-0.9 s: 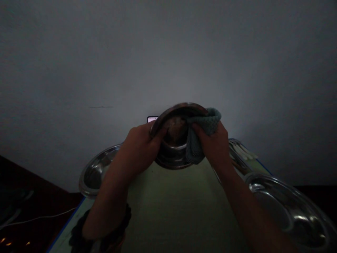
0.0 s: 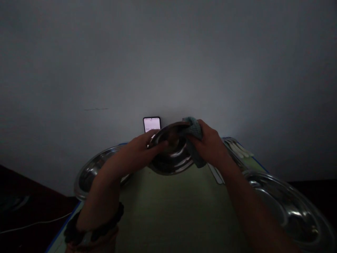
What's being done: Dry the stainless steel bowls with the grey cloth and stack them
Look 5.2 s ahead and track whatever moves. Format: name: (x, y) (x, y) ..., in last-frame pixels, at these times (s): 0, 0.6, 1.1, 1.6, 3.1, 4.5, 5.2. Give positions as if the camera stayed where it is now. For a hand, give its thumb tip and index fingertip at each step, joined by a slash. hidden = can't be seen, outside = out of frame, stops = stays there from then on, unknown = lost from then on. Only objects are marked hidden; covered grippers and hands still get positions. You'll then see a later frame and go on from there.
small stainless steel bowl: (172, 148) (174, 153) (180, 162) (179, 162) (174, 146) (167, 131) (164, 129)
grey cloth: (194, 138) (192, 136) (183, 139) (182, 140) (191, 131) (178, 140) (180, 136)
left hand: (169, 144)/(170, 139) (168, 145)/(172, 146) (171, 154)/(173, 154) (171, 153)/(173, 155) (164, 138)/(165, 145) (165, 126)/(161, 124) (160, 125)/(156, 124)
right hand: (189, 134)/(187, 128) (186, 135)/(187, 132) (185, 142)/(180, 142) (185, 144)/(180, 141) (187, 129)/(189, 129) (172, 161)/(164, 151) (178, 154)/(165, 147)

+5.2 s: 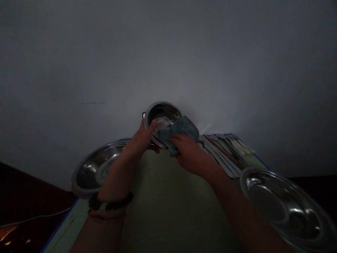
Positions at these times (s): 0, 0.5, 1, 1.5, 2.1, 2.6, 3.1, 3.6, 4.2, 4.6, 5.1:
small stainless steel bowl: (164, 125) (168, 139) (168, 139) (168, 142) (168, 142) (169, 142) (168, 138) (163, 130) (177, 129) (185, 154) (177, 151)
grey cloth: (180, 132) (198, 119) (171, 144) (178, 141) (181, 153) (184, 126) (176, 147) (174, 142) (186, 137) (191, 139) (186, 137)
left hand: (159, 120)/(155, 119) (163, 130)/(163, 131) (161, 126)/(163, 133) (161, 128)/(163, 136) (161, 130)/(163, 138) (161, 128)/(164, 135) (160, 126)/(163, 131) (154, 118)/(157, 121) (171, 127)/(169, 114) (177, 148)/(183, 137) (166, 143)/(176, 135)
right hand: (178, 151)/(165, 143) (202, 119)/(196, 116) (177, 163)/(169, 144) (186, 130)/(184, 134) (190, 159)/(181, 151) (187, 138)/(185, 130) (163, 159)/(157, 152) (177, 132)/(178, 135) (182, 135)/(192, 135) (187, 138)/(191, 134) (185, 134)/(186, 133)

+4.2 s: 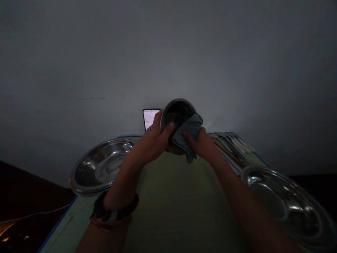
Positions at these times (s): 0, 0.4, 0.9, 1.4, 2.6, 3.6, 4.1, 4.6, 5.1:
small stainless steel bowl: (179, 126) (187, 152) (178, 148) (177, 148) (175, 147) (174, 147) (178, 144) (176, 146) (173, 148)
grey cloth: (187, 135) (193, 136) (188, 134) (188, 132) (181, 134) (185, 135) (187, 145) (189, 144) (184, 145)
left hand: (173, 123)/(171, 111) (179, 146)/(185, 135) (168, 140)/(178, 132) (169, 135)/(166, 140) (165, 139)/(169, 137) (165, 139)/(170, 138) (168, 139)/(171, 138) (169, 151)/(168, 147) (168, 152)/(158, 135)
right hand: (184, 132)/(193, 133) (189, 136)/(192, 132) (186, 131)/(187, 131) (191, 135)/(188, 132) (187, 137)/(182, 129) (187, 138)/(185, 135) (187, 141)/(189, 138) (190, 139)/(189, 138) (183, 142)/(186, 139)

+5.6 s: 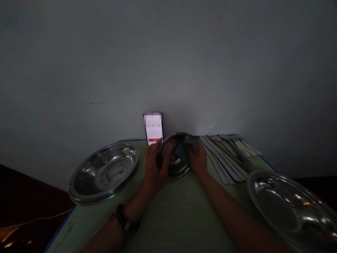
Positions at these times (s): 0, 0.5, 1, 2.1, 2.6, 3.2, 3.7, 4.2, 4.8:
left hand: (166, 155)/(162, 140) (167, 155)/(163, 146) (175, 162)/(173, 147) (162, 154)/(161, 142) (163, 153)/(158, 145) (164, 153)/(162, 143) (165, 153)/(162, 140) (164, 154)/(162, 139) (164, 153)/(161, 145)

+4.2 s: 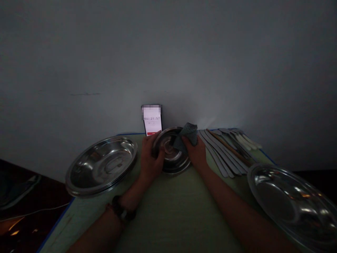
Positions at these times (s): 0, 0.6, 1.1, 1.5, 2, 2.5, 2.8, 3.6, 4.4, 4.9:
left hand: (162, 147)/(160, 132) (162, 146)/(159, 138) (162, 147)/(162, 135) (167, 149)/(160, 136) (164, 149)/(160, 138) (168, 151)/(163, 133) (163, 152)/(162, 139) (170, 155)/(163, 139) (170, 154)/(165, 134) (170, 153)/(161, 136)

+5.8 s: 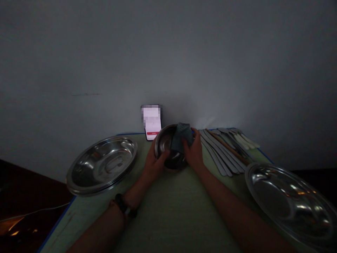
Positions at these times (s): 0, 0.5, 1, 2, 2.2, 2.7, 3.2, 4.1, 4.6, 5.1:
small stainless steel bowl: (174, 147) (174, 153) (183, 108) (171, 125) (176, 148) (176, 151) (175, 169) (178, 173) (182, 165) (175, 107)
grey cloth: (182, 136) (183, 125) (208, 110) (198, 118) (191, 121) (194, 131) (191, 131) (191, 143) (192, 133) (195, 121)
left hand: (169, 150)/(163, 134) (172, 140)/(181, 122) (166, 98)/(167, 69) (160, 116)/(159, 114) (163, 129)/(167, 139) (164, 133)/(173, 129) (168, 142)/(174, 149) (170, 141)/(181, 143) (175, 134)/(182, 137) (159, 99)/(157, 89)
right hand: (184, 138)/(190, 130) (179, 129)/(188, 121) (205, 105)/(201, 103) (193, 119)/(192, 111) (191, 125)/(190, 120) (194, 133)/(192, 126) (199, 127)/(181, 120) (193, 146)/(186, 139) (181, 130)/(189, 132) (188, 115)/(187, 115)

